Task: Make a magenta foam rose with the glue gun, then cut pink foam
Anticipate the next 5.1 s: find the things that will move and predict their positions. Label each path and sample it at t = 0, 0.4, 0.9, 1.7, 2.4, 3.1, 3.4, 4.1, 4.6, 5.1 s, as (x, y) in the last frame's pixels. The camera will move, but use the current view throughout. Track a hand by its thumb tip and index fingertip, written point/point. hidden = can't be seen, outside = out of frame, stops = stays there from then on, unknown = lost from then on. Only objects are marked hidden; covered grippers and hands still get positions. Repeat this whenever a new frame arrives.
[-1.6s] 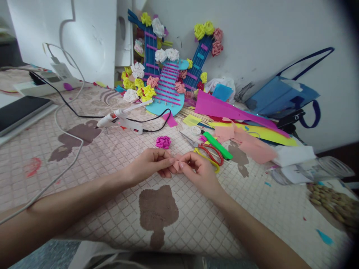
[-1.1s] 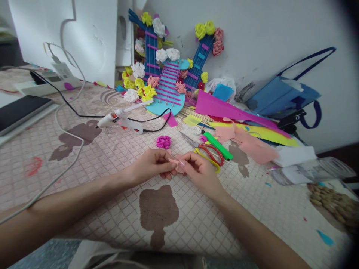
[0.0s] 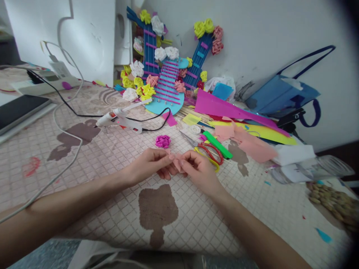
scissors with red and yellow handles: (203, 149) (203, 149) (203, 149) (203, 149) (203, 148) (210, 146) (208, 145) (192, 163) (190, 162) (187, 162)
small pink foam piece: (175, 161) (174, 164) (176, 166) (177, 159) (187, 148) (188, 158) (185, 150) (169, 126) stops
left hand: (179, 159)/(177, 171) (181, 170)/(178, 175) (182, 175)/(176, 178) (174, 157)/(168, 162) (183, 144)/(178, 149) (189, 153)/(184, 158) (182, 145)/(177, 149) (168, 122)/(163, 128) stops
right hand: (179, 161)/(182, 167) (177, 163)/(181, 168) (176, 163)/(181, 168) (185, 159)/(188, 163) (204, 153)/(208, 153) (189, 157)/(195, 152) (194, 155)/(193, 152) (186, 169)/(184, 173) (183, 168)/(189, 174) (180, 170)/(186, 173)

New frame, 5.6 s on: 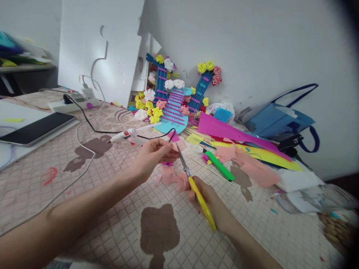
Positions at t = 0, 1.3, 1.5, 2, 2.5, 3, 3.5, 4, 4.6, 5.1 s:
scissors with red and yellow handles: (191, 182) (212, 170) (211, 172) (205, 173) (204, 175) (210, 171) (208, 173) stops
small pink foam piece: (175, 147) (183, 176) (187, 184) (187, 187) (190, 185) (188, 183) (185, 183) (188, 181) stops
left hand: (175, 145)/(170, 149) (187, 172)/(181, 174) (190, 183)/(186, 185) (191, 187)/(185, 188) (194, 183)/(188, 184) (187, 183)/(184, 178) (185, 187)/(187, 184) (193, 181)/(185, 180) (192, 181)/(185, 176) (193, 183)/(185, 176)
right hand: (188, 180)/(192, 192) (197, 175)/(197, 178) (193, 182)/(195, 178) (192, 186)/(195, 181) (189, 187)/(194, 182) (194, 181)/(197, 178) (192, 182)/(195, 181) (191, 185)/(194, 181) (191, 181)/(195, 180) (187, 183)/(194, 180)

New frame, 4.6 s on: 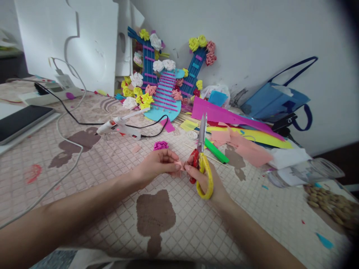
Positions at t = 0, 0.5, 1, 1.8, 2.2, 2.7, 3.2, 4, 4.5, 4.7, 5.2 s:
scissors with red and yellow handles: (201, 157) (198, 158) (202, 157) (200, 157) (203, 155) (205, 154) (211, 150) (213, 150) (206, 153) (212, 152) (204, 157)
small pink foam piece: (181, 165) (180, 165) (182, 167) (181, 167) (184, 168) (184, 168) (188, 164) (189, 163) (187, 167) (188, 165) (185, 165)
left hand: (185, 167)/(178, 162) (186, 168)/(178, 162) (184, 169)/(178, 161) (186, 174)/(181, 162) (186, 170)/(184, 174) (183, 160)/(183, 171) (181, 165)/(181, 168) (183, 162)/(184, 171) (186, 167)/(191, 167) (186, 166)/(188, 168) (186, 167)/(187, 169)
right hand: (184, 166)/(189, 165) (180, 168)/(187, 166) (184, 166)/(189, 165) (183, 167)/(190, 162) (184, 165)/(191, 163) (186, 163)/(192, 162) (192, 160)/(197, 159) (194, 159)/(199, 158) (190, 161)/(194, 161) (190, 162)/(196, 159) (184, 166)/(191, 161)

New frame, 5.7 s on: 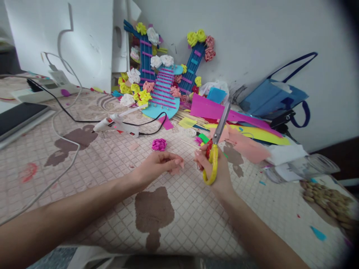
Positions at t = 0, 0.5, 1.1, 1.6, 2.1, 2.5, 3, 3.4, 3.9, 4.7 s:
scissors with red and yellow handles: (215, 146) (199, 150) (202, 154) (203, 155) (200, 150) (200, 150) (200, 151) (195, 154) (198, 152) (197, 151)
left hand: (182, 162)/(184, 165) (182, 162)/(184, 164) (186, 165)/(186, 170) (187, 167)/(189, 170) (182, 165)/(184, 166) (183, 166)/(181, 163) (184, 170)/(178, 176) (185, 171)/(178, 178) (181, 162)/(176, 168) (182, 162)/(177, 164)
right hand: (194, 152)/(201, 151) (183, 160)/(189, 158) (181, 165)/(192, 159) (183, 163)/(194, 159) (185, 160)/(191, 159) (185, 161)/(191, 158) (183, 160)/(190, 160) (179, 167)/(188, 161) (184, 159)/(188, 161) (183, 165)/(189, 161)

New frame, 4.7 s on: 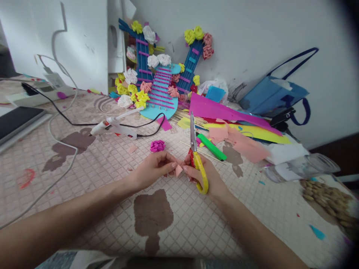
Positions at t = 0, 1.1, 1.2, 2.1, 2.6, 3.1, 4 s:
scissors with red and yellow handles: (195, 154) (193, 157) (193, 157) (195, 155) (195, 156) (187, 167) (186, 169)
small pink foam piece: (179, 170) (176, 166) (176, 165) (175, 161) (173, 158) (162, 139) (161, 140)
left hand: (180, 165)/(175, 167) (175, 163)/(174, 156) (175, 164)/(175, 156) (178, 163)/(172, 165) (176, 158)/(171, 161) (162, 140)/(158, 144) (162, 140)/(158, 144)
right hand: (182, 168)/(187, 163) (181, 164)/(185, 164) (179, 165)/(185, 164) (181, 165)/(186, 164) (181, 164)/(187, 165) (177, 174)/(184, 178) (176, 176)/(186, 178)

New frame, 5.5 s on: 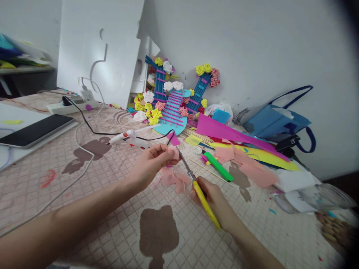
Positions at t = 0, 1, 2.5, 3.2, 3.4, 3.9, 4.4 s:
scissors with red and yellow handles: (196, 185) (197, 186) (199, 186) (206, 177) (207, 175) (204, 178) (205, 175)
small pink foam piece: (174, 153) (175, 155) (175, 155) (181, 166) (186, 179) (191, 183) (187, 184)
left hand: (176, 152)/(171, 155) (175, 152)/(170, 155) (177, 153)/(171, 157) (181, 163)/(176, 167) (188, 175)/(183, 179) (188, 188)/(195, 175) (191, 186)/(187, 183)
right hand: (186, 192)/(197, 195) (189, 192)/(196, 198) (194, 195)/(198, 197) (195, 185)/(195, 186) (188, 187)/(194, 183) (194, 188)/(194, 186) (191, 184)/(194, 184)

